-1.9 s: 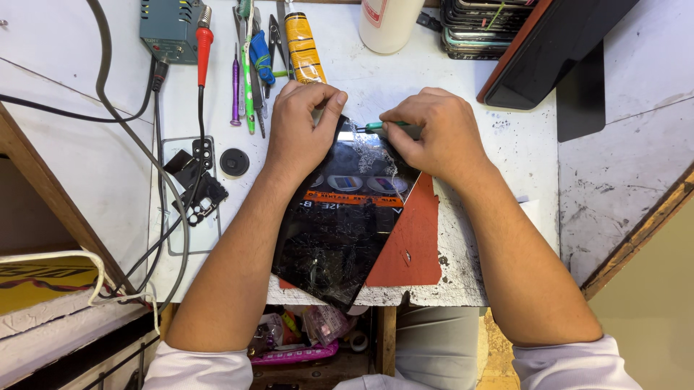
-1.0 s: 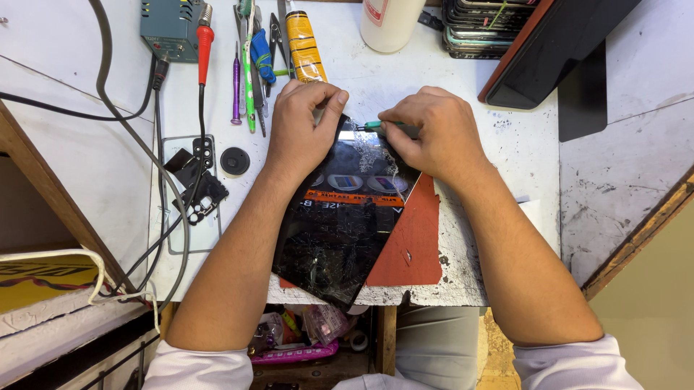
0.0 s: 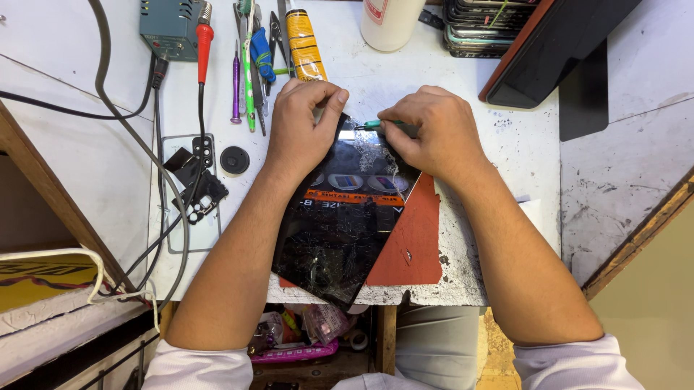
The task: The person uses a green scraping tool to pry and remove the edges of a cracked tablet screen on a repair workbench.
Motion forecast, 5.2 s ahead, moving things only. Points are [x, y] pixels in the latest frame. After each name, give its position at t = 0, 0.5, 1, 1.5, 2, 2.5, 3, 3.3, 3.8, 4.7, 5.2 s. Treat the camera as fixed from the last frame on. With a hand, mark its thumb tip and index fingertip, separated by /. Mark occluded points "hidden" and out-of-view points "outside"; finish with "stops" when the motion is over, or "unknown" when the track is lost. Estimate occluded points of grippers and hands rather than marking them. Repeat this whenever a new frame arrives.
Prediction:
green scraping tool: [375, 124] [375, 121] [374, 120] [376, 116] [373, 120] [375, 115] [377, 112] [374, 114] [376, 115] [373, 113] [380, 105]
right hand: [386, 125]/[381, 118] [385, 122]/[382, 115] [384, 122]/[381, 114] [386, 120]/[384, 113] [382, 123]/[379, 115] [384, 119]/[383, 112] [389, 116]/[387, 109] [385, 117]/[382, 110] [386, 118]/[385, 113] [385, 116]/[382, 108] [391, 110]/[388, 101]

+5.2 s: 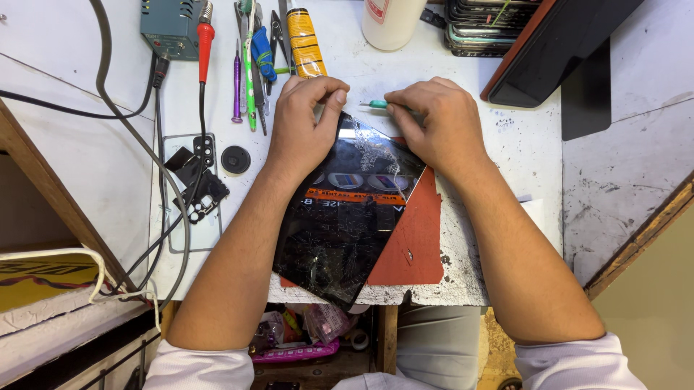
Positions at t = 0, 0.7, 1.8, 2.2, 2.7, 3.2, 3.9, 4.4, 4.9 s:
green scraping tool: [381, 104] [384, 99] [390, 96] [383, 113] [385, 107] [386, 102] [378, 127] stops
left hand: [344, 95]/[344, 92] [357, 113]/[362, 105] [342, 98]/[352, 76] [339, 99]/[352, 75] [342, 98]/[352, 76] [347, 97]/[356, 71] [335, 88]/[332, 72] [334, 91]/[330, 75] [333, 88]/[329, 78]
right hand: [392, 109]/[389, 100] [395, 105]/[393, 95] [401, 101]/[399, 93] [394, 115]/[389, 107] [396, 112]/[394, 104] [397, 108]/[396, 99] [390, 131]/[386, 122] stops

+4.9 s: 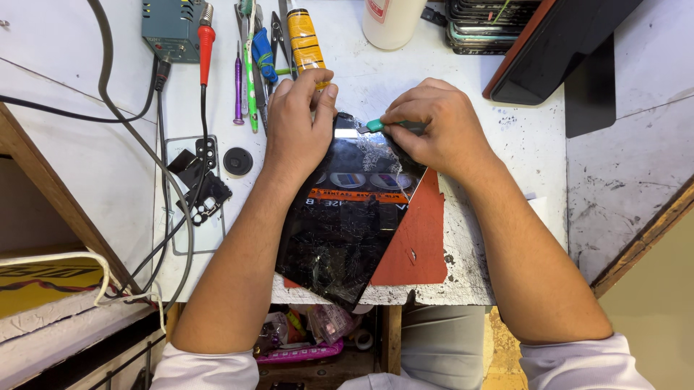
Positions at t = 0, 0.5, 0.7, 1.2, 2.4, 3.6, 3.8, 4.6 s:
left hand: [335, 89]/[331, 79] [332, 85]/[324, 62] [331, 85]/[317, 56] [331, 85]/[316, 55] [332, 87]/[318, 56] [335, 86]/[320, 54] [336, 87]/[319, 54] [335, 87]/[325, 66]
right hand: [390, 130]/[386, 121] [389, 128]/[383, 120] [386, 130]/[383, 120] [392, 124]/[382, 118] [387, 118]/[380, 108] [388, 125]/[378, 115] [387, 125]/[377, 116] [389, 128]/[383, 118]

